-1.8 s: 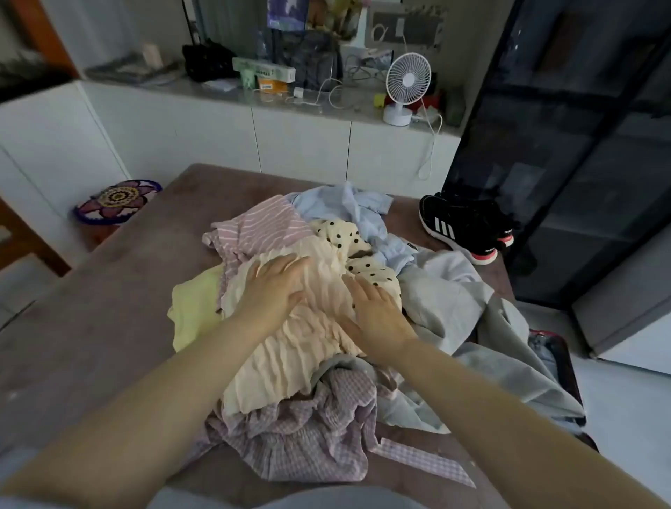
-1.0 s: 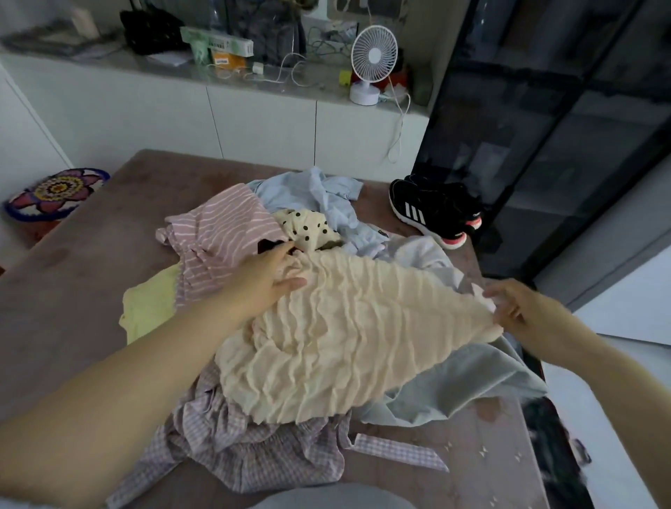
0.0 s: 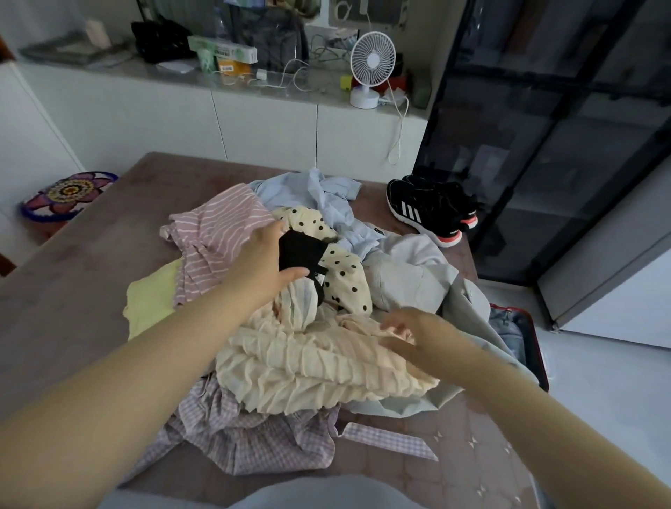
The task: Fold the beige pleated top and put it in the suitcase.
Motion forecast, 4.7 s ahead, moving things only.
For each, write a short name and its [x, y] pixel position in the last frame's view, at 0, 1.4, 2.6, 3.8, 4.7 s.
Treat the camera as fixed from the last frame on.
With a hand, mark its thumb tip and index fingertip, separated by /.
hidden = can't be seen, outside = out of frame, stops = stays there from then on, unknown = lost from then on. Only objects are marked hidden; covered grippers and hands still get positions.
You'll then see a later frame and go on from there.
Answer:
beige pleated top: [315, 357] [317, 382] [379, 357] [373, 341] [377, 347]
left hand: [304, 268]/[283, 226] [232, 258]/[241, 250] [319, 279]/[301, 260] [285, 286]/[287, 261] [376, 313]/[363, 309]
right hand: [376, 336]/[376, 328] [316, 282]/[309, 281] [449, 316]/[444, 320] [452, 323]/[452, 325] [367, 349]/[371, 337]

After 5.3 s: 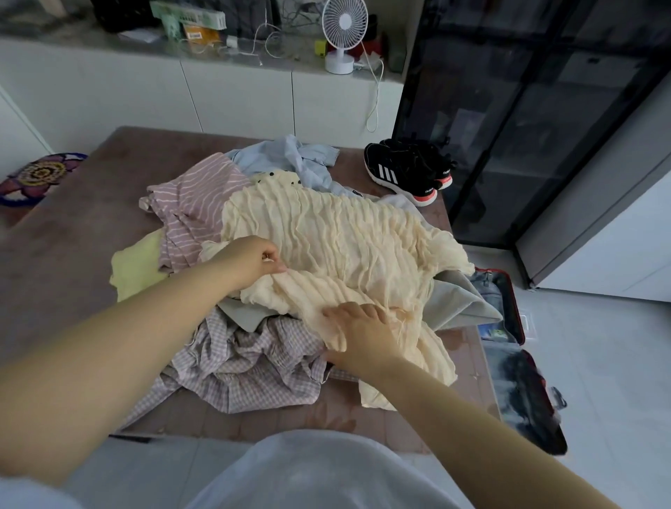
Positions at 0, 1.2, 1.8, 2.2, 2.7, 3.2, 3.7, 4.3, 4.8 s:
beige pleated top: [351, 273] [328, 274] [309, 279] [333, 286] [336, 287] [349, 293] [351, 291] [341, 293] [342, 292]
left hand: [286, 268]/[274, 270] [224, 266]/[216, 265] [237, 192]/[244, 183] [276, 193]/[260, 181] [242, 150]/[229, 133] [321, 253]/[330, 228] [334, 209]/[322, 215] [268, 196]/[244, 182] [266, 190]/[246, 170]
right hand: [320, 351]/[323, 309] [250, 268]/[252, 250] [294, 217]/[314, 199] [304, 242]/[329, 203] [305, 249]/[304, 240] [449, 259]/[474, 256] [392, 239]/[384, 225] [410, 217]/[415, 204] [426, 203]/[429, 191]

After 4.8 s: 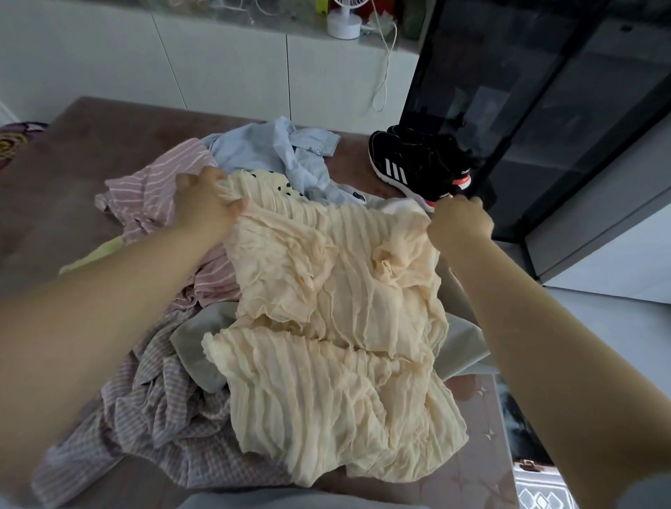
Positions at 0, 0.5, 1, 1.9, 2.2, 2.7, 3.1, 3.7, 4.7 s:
beige pleated top: [335, 331] [335, 332] [333, 329] [331, 324] [343, 279] [343, 350] [350, 372] [347, 374] [338, 299]
left hand: [244, 200]/[218, 173] [245, 182]/[211, 177] [234, 191]/[230, 184] [234, 167]/[230, 170] [233, 56]/[223, 50] [245, 263]/[243, 260] [243, 437]/[261, 382] [243, 429]/[288, 425] [235, 199]/[223, 192]
right hand: [445, 223]/[448, 205] [419, 241]/[446, 251] [400, 206]/[402, 205] [406, 196]/[411, 194] [443, 138]/[457, 115] [484, 303]/[472, 306] [444, 411]/[445, 366] [435, 443]/[437, 447] [437, 246]/[446, 234]

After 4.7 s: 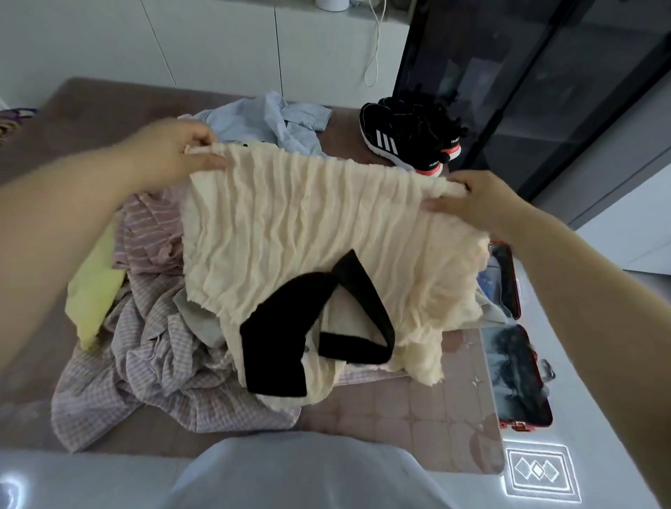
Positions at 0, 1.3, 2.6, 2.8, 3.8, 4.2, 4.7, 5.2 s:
beige pleated top: [330, 257] [288, 265] [274, 287] [290, 280] [280, 279] [277, 267] [279, 220] [284, 228]
left hand: [228, 163]/[217, 157] [351, 186]/[321, 162] [214, 188]/[228, 163] [222, 180]/[228, 153] [274, 413]/[292, 299] [282, 378]/[274, 302] [243, 173]/[241, 172] [239, 199]/[212, 209]
right hand: [423, 204]/[431, 193] [271, 276]/[248, 251] [333, 233]/[344, 244] [352, 224]/[362, 222] [341, 328]/[306, 297] [325, 290]/[320, 279] [349, 155]/[355, 171] [325, 212]/[358, 220]

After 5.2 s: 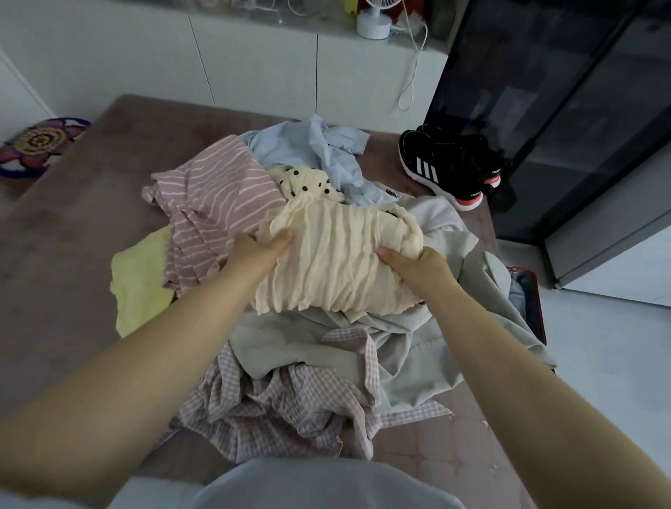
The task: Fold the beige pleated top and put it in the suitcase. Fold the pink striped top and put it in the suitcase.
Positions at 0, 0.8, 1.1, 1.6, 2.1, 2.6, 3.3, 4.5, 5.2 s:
beige pleated top: [338, 258] [558, 362] outside [631, 397] [480, 365] [457, 363] [637, 385] hidden hidden
pink striped top: [213, 205] [213, 205] hidden hidden hidden hidden hidden [218, 212] [286, 229]
left hand: [293, 226]/[261, 231] [504, 319]/[489, 316] outside/[670, 385] [574, 369]/[553, 371] [456, 357]/[448, 352] [451, 374]/[447, 363] [633, 343]/[614, 310] [304, 254]/[291, 216] [266, 212]/[267, 205]
right hand: [378, 244]/[405, 251] [599, 362]/[588, 356] outside outside/[660, 391] [500, 368]/[499, 366] [469, 384]/[464, 368] [642, 353]/[629, 319] [343, 272]/[339, 238] [357, 180]/[357, 189]

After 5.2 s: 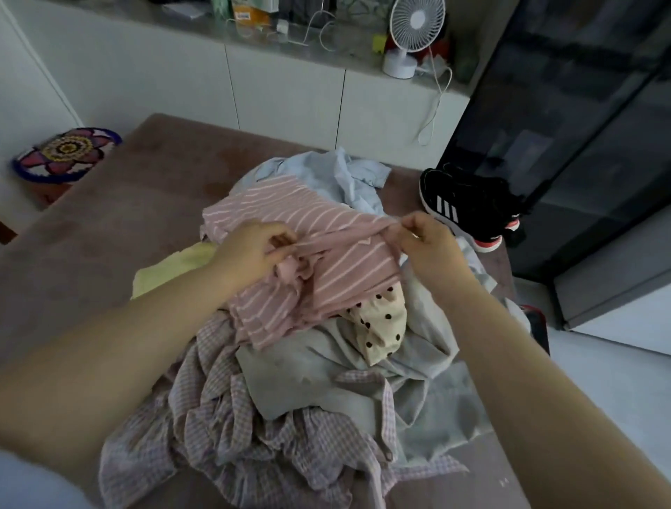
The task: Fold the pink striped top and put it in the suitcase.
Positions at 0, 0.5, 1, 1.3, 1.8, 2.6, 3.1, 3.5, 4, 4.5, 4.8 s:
pink striped top: [304, 257] [542, 395] [439, 356] [427, 372] [422, 305] [423, 342] [402, 300] [387, 321] [439, 337] [417, 337] [439, 338]
left hand: [293, 247]/[295, 240] [464, 267]/[451, 251] [383, 208]/[378, 189] [391, 319]/[368, 281] [342, 159]/[334, 165] [387, 363]/[389, 362] [294, 235]/[316, 231] [315, 293]/[294, 306] [346, 297]/[342, 277] [330, 322]/[316, 316] [339, 317]/[327, 316]
right hand: [390, 226]/[390, 235] [670, 312]/outside [542, 261]/[552, 239] [475, 367]/[480, 317] [546, 233]/[535, 227] [497, 325]/[496, 330] [527, 230]/[526, 222] [452, 318]/[462, 342] [611, 292]/[609, 294] [510, 398]/[511, 404] [597, 367]/[586, 369]

